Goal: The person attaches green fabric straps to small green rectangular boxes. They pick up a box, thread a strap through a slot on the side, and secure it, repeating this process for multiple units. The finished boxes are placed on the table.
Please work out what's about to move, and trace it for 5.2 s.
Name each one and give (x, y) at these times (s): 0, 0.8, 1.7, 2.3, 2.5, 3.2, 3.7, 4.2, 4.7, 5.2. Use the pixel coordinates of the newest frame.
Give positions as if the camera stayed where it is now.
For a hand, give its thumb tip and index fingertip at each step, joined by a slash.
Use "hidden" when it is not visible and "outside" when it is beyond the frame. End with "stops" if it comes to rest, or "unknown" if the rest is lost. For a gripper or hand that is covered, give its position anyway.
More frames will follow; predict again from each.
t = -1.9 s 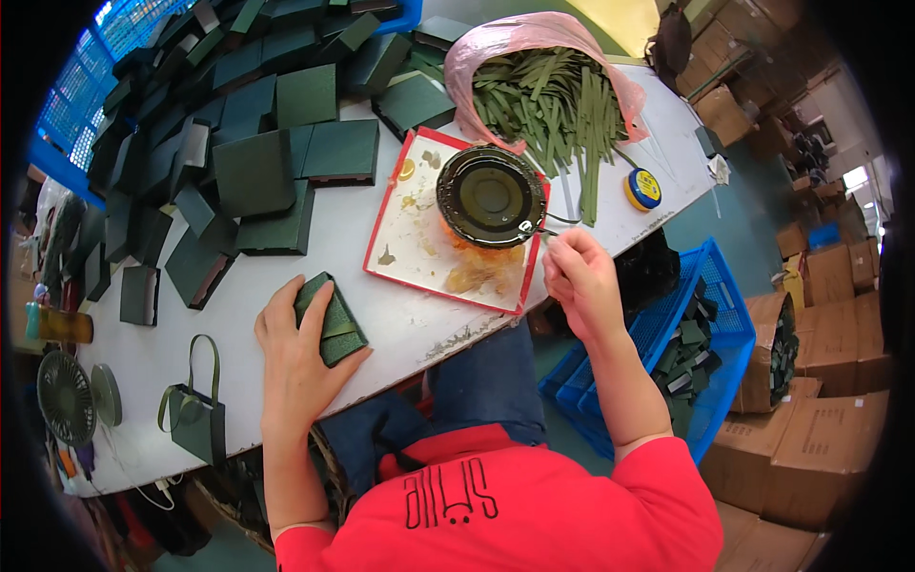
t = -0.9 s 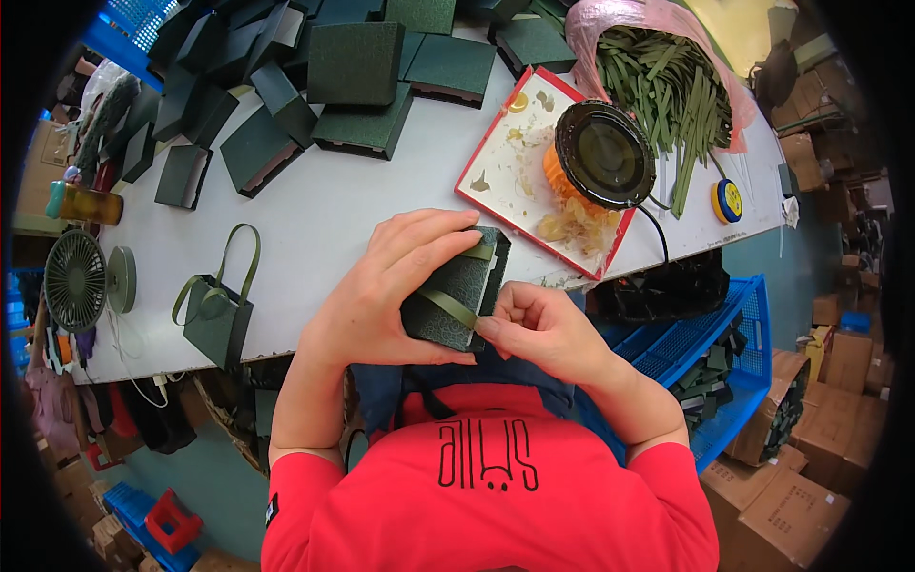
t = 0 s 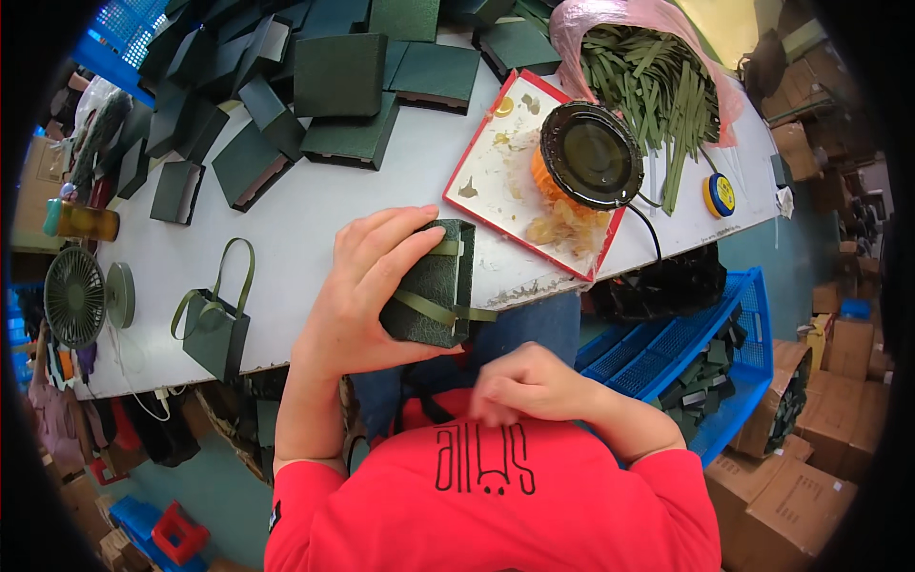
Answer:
small green box with strap: (432, 285) (382, 292) (445, 309) (442, 304) (450, 311) (457, 331) (444, 330) (463, 344) (426, 298) (431, 311)
green fabric strap: (479, 315) (495, 301) (528, 290) (527, 313) (505, 356) (495, 372) (524, 344) (493, 372) (540, 297) (515, 306)
left hand: (451, 335)/(440, 233) (394, 346)/(373, 246) (450, 362)/(451, 268) (452, 358)/(450, 252) (459, 370)/(464, 245) (459, 390)/(482, 268) (450, 383)/(465, 265) (460, 383)/(489, 287) (445, 347)/(430, 231) (439, 354)/(442, 250)
right hand: (475, 387)/(474, 409) (627, 263)/(608, 245) (608, 213)/(592, 224) (605, 252)/(592, 263) (537, 309)/(530, 319) (497, 303)/(510, 325) (527, 272)/(509, 288) (486, 307)/(487, 312) (641, 299)/(624, 285) (526, 307)/(522, 309)

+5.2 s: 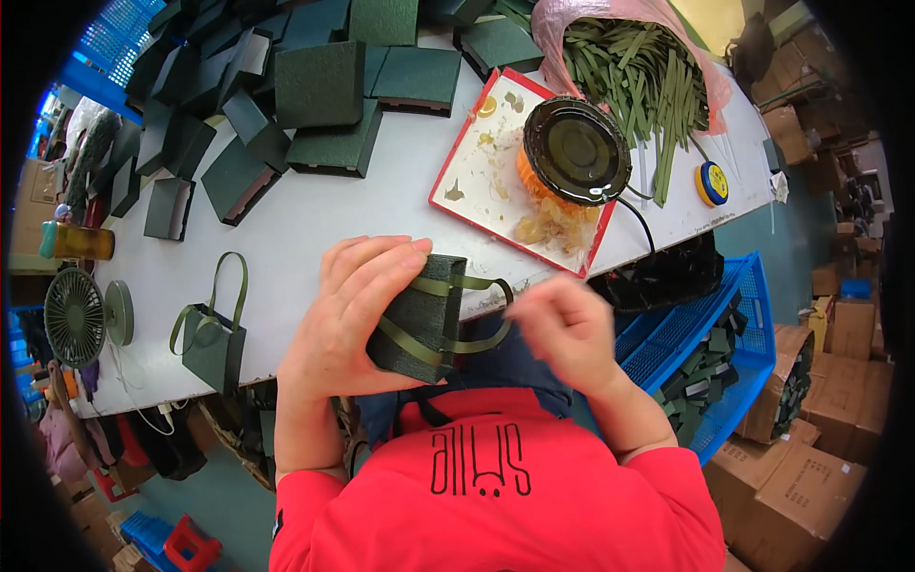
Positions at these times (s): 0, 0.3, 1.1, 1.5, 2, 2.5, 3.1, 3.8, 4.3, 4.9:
small green box with strap: (419, 317) (419, 334) (365, 282) (375, 323) (313, 318) (206, 344) (206, 362) stops
green fabric strap: (506, 307) (518, 337) (455, 270) (493, 319) (420, 275) (234, 271) (229, 276) stops
small plain green box: (237, 182) (237, 182) (237, 182) (237, 182) (237, 182) (237, 182) (260, 189) (323, 226) stops
left hand: (432, 359)/(427, 256) (438, 377)/(427, 272) (400, 329)/(355, 222) (411, 378)/(369, 254) (370, 353)/(318, 263) (214, 339)/(162, 311) (280, 204)/(244, 176) (554, 319)/(564, 257) (526, 343)/(531, 341) (633, 353)/(654, 322)
right hand: (516, 308)/(513, 310) (557, 246)/(535, 237) (828, 367)/(814, 367) (687, 260)/(696, 250) (580, 242)/(582, 232) (593, 240)/(525, 259) (622, 257)/(599, 261) (677, 267)/(572, 252) (717, 273)/(624, 231) (650, 344)/(658, 256)

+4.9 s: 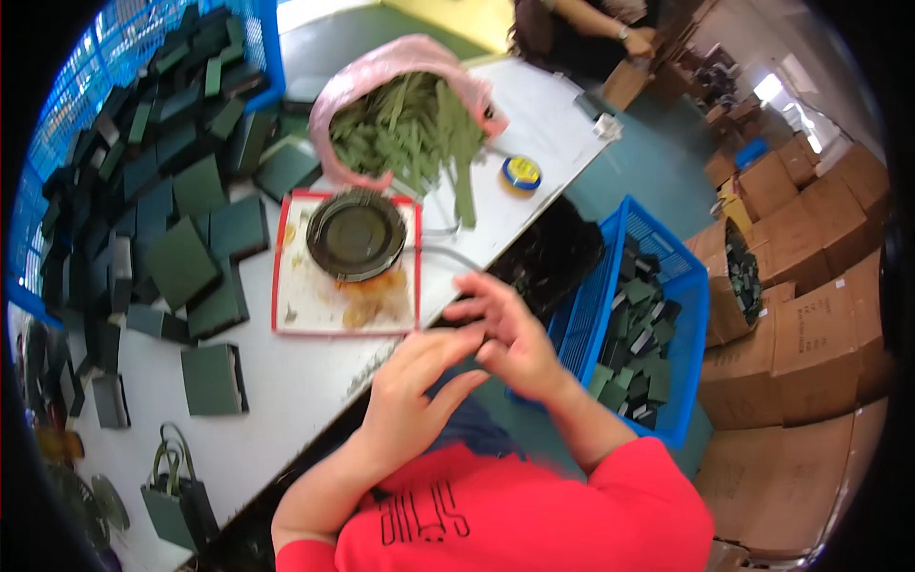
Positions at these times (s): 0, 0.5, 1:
left hand: (475, 370)/(473, 336) (437, 376)/(442, 364) (422, 378)/(419, 377)
right hand: (481, 355)/(468, 277) (443, 364)/(439, 315) (428, 369)/(412, 340)

